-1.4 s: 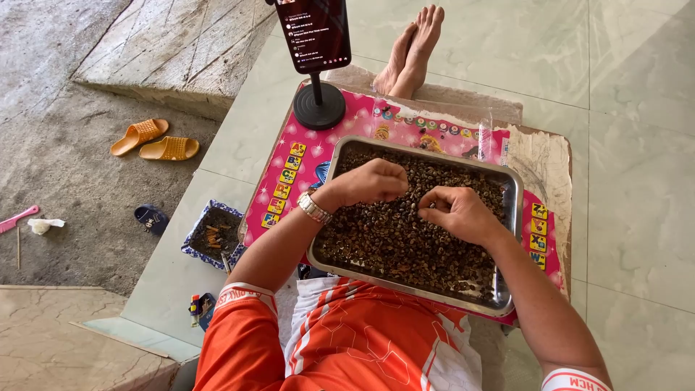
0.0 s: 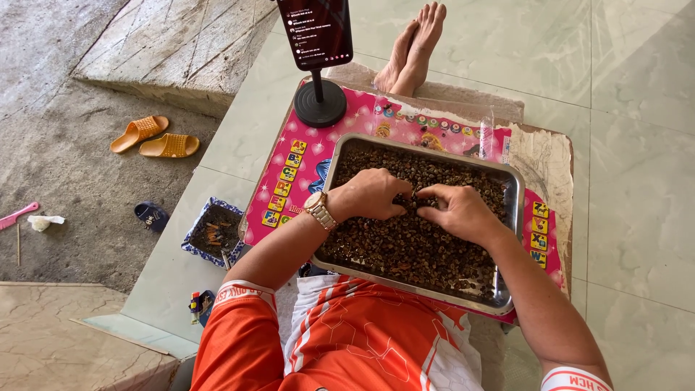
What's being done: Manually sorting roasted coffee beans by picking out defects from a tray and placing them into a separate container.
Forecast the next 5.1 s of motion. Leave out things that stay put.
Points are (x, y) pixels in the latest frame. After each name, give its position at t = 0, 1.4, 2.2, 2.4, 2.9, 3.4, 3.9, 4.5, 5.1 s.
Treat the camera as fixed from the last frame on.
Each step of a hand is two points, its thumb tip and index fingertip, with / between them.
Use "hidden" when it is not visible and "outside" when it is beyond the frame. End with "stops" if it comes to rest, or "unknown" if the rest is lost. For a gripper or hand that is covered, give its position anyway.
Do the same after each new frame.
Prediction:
left hand: (400, 213)/(402, 201) (428, 143)/(426, 142) (445, 157)/(424, 169) (421, 199)/(404, 196) (402, 214)/(403, 206) (416, 194)/(408, 187) (416, 175)/(407, 156) (402, 209)/(401, 197) (398, 177)/(404, 184)
right hand: (418, 213)/(418, 201) (424, 196)/(433, 210) (460, 108)/(470, 125) (448, 122)/(447, 127) (431, 207)/(428, 198) (467, 194)/(456, 189) (447, 186)/(461, 169) (422, 217)/(427, 196) (428, 194)/(427, 194)

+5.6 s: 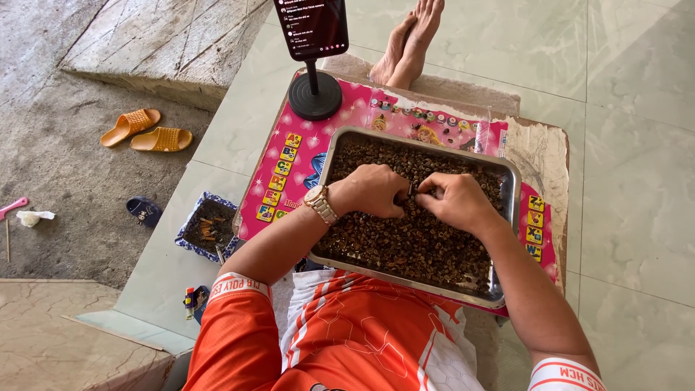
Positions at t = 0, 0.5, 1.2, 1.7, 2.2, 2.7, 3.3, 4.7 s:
small bunch of defective coffee beans: hidden hidden (442, 183) (442, 180) (425, 183) hidden hidden hidden
left hand: (400, 213)/(393, 201) (409, 192)/(397, 193) (403, 169)/(395, 182) (405, 176)/(393, 187) (408, 179)/(392, 187) (402, 209)/(390, 201) (401, 213)/(393, 198) (404, 196)/(396, 193)
right hand: (421, 199)/(422, 196) (417, 207)/(422, 207) (444, 175)/(437, 178) (445, 164)/(434, 178) (422, 185)/(424, 185) (411, 208)/(416, 197) (413, 209)/(414, 195) (416, 221)/(418, 209)

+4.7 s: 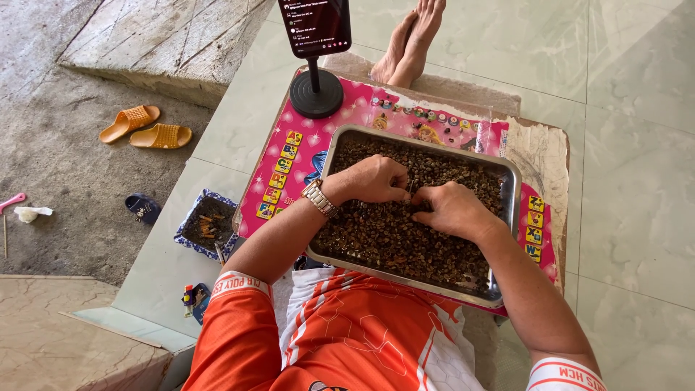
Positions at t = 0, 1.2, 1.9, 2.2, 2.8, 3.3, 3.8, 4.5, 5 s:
small bunch of defective coffee beans: (407, 193) (407, 183) (412, 174) (413, 170) (409, 170) (405, 170) (404, 172) (403, 175) hidden
small bunch of defective coffee beans: hidden (455, 189) (434, 192) (426, 194) hidden hidden (437, 183) (444, 185) (448, 187)
left hand: (406, 195)/(398, 191) (406, 187)/(394, 188) (396, 196)/(392, 192) (413, 168)/(407, 178) (397, 195)/(392, 190) (401, 171)/(401, 178) (400, 199)/(400, 189) (399, 176)/(404, 178) (401, 202)/(401, 198)
right hand: (417, 219)/(419, 208) (458, 186)/(454, 182) (419, 208)/(422, 203) (427, 195)/(423, 196) (414, 206)/(418, 194) (420, 204)/(418, 201) (439, 179)/(444, 193) (420, 210)/(422, 207) (442, 171)/(439, 181)

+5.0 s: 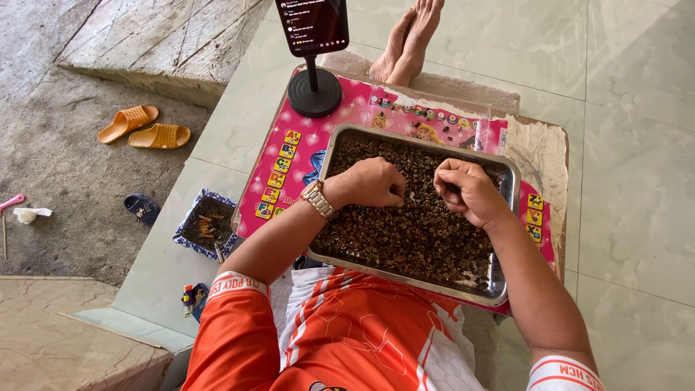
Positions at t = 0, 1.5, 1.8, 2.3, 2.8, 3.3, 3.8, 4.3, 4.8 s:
small bunch of defective coffee beans: hidden hidden (406, 184) (405, 181) (405, 179) (405, 176) (413, 101) (425, 115) (416, 115)
small bunch of defective coffee beans: (448, 187) hidden hidden (451, 188) (457, 164) (462, 140) (467, 116) (439, 129) (434, 128)
left hand: (400, 201)/(401, 197) (395, 195)/(389, 189) (406, 185)/(402, 186) (403, 200)/(400, 195) (399, 193)/(391, 192) (401, 176)/(388, 186) (421, 89)/(433, 10) (430, 120)/(428, 119) (401, 213)/(405, 196)
right hand: (442, 171)/(439, 180) (415, 206)/(416, 197) (417, 212)/(416, 210) (444, 165)/(449, 183) (409, 212)/(412, 203) (414, 217)/(416, 215) (464, 119)/(465, 126) (454, 139)/(437, 126) (414, 209)/(420, 189)

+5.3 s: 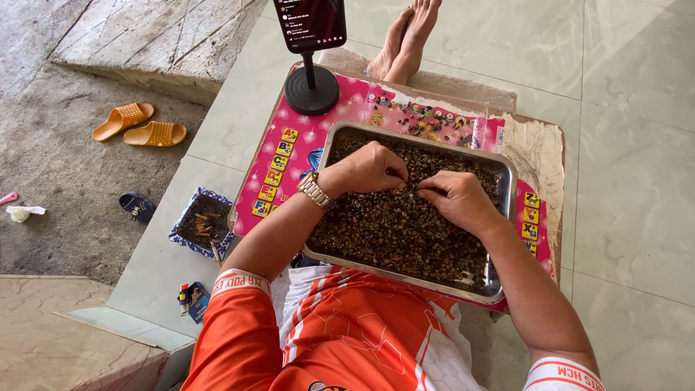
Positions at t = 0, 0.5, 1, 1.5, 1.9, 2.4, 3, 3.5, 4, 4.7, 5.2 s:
left hand: (403, 186)/(407, 184) (398, 182)/(404, 181) (395, 196)/(397, 185) (393, 197)/(394, 184) stops
right hand: (421, 192)/(417, 189) (426, 179)/(425, 179) (419, 188)/(422, 183) (417, 205)/(420, 199) (421, 196)/(421, 194) (414, 210)/(421, 193) (412, 210)/(421, 192) (413, 210)/(420, 193) (414, 208)/(417, 202) (419, 197)/(419, 194) (420, 195)/(419, 192)

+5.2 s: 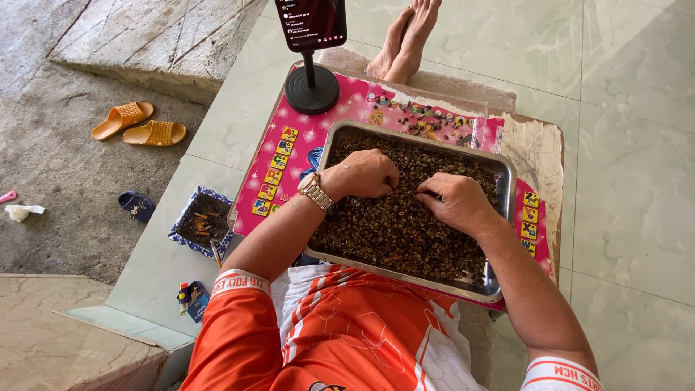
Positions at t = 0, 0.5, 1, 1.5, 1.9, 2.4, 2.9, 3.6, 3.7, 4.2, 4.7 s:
left hand: (389, 193)/(392, 187) (388, 193)/(392, 187) (388, 193)/(392, 187) (390, 189)/(392, 187) (391, 167)/(401, 164) (397, 195)/(399, 188) (391, 205)/(394, 192) (396, 180)/(390, 182) (394, 175)/(389, 177) (402, 175)/(389, 174) (407, 174)/(393, 169)
right hand: (420, 194)/(420, 191) (420, 195)/(420, 193) (422, 194)/(420, 192) (422, 194)/(421, 192) (425, 189)/(426, 187) (450, 165)/(450, 180) (437, 171)/(438, 183) (415, 215)/(413, 199) (418, 214)/(416, 203) (429, 195)/(425, 199) (434, 187)/(434, 197)

